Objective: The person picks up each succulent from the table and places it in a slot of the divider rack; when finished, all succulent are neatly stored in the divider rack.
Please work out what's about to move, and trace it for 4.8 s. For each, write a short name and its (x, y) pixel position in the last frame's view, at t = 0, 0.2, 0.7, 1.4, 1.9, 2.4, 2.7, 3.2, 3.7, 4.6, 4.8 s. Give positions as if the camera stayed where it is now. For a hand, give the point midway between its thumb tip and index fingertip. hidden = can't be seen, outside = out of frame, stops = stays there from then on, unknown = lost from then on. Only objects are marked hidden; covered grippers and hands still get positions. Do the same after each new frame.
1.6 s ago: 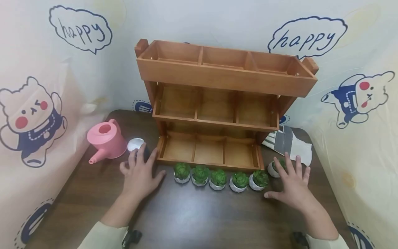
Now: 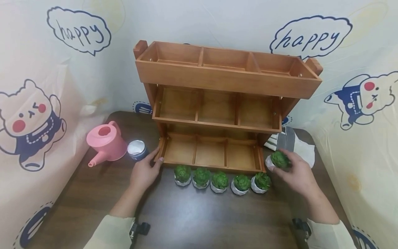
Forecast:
green succulent in white pot: (277, 161) (273, 159) (258, 157) (248, 159) (239, 158) stops
blue can with white lid: (137, 150) (137, 150) (137, 150) (131, 144) stops
right hand: (271, 159) (266, 156) (251, 155) (241, 156) (231, 156) (228, 157) (228, 158) (237, 160) (245, 168) (251, 179) (250, 180)

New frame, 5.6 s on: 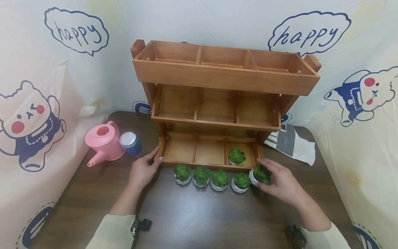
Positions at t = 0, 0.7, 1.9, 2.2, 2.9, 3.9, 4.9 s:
green succulent in white pot: (260, 176) (249, 168) (216, 154) (212, 153) (205, 152) stops
right hand: (252, 172) (240, 166) (207, 152) (203, 151) (195, 150) (196, 154) (211, 160)

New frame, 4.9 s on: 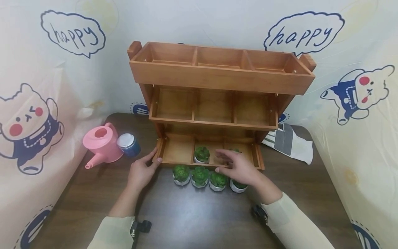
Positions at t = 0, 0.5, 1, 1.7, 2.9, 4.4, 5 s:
green succulent in white pot: (238, 186) (238, 186) (238, 186) (238, 186) (240, 178) (227, 163) (215, 161)
right hand: (209, 160) (220, 167) (231, 173) (234, 181) (234, 178) (221, 162) (210, 161)

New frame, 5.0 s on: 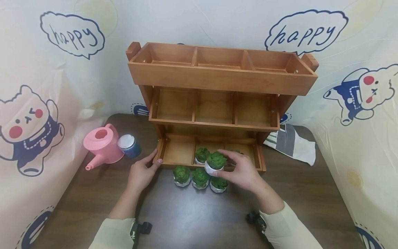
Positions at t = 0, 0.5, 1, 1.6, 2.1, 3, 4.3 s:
green succulent in white pot: (215, 163) (205, 163) (195, 162) (185, 161) (177, 159) (171, 153) (168, 154)
right hand: (210, 163) (200, 162) (190, 161) (179, 161) (171, 158) (164, 151) (163, 153)

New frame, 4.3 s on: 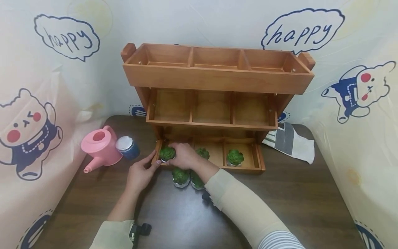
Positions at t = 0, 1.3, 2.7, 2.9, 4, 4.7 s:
right hand: (162, 154) (174, 152) (194, 163) (197, 166) (212, 175) (212, 181)

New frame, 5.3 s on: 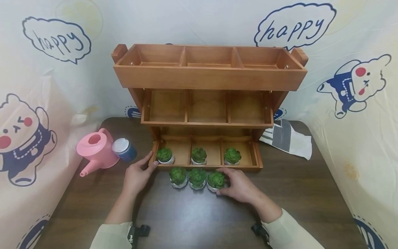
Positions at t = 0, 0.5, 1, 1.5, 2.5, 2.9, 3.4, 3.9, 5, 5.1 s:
green succulent in white pot: (216, 181) (217, 181) (220, 179) (227, 175) (233, 163) (235, 156) (236, 150) (239, 141) (242, 121) (243, 119)
right hand: (210, 182) (212, 181) (215, 178) (223, 174) (230, 161) (232, 155) (234, 147) (238, 139) (242, 118) (242, 116)

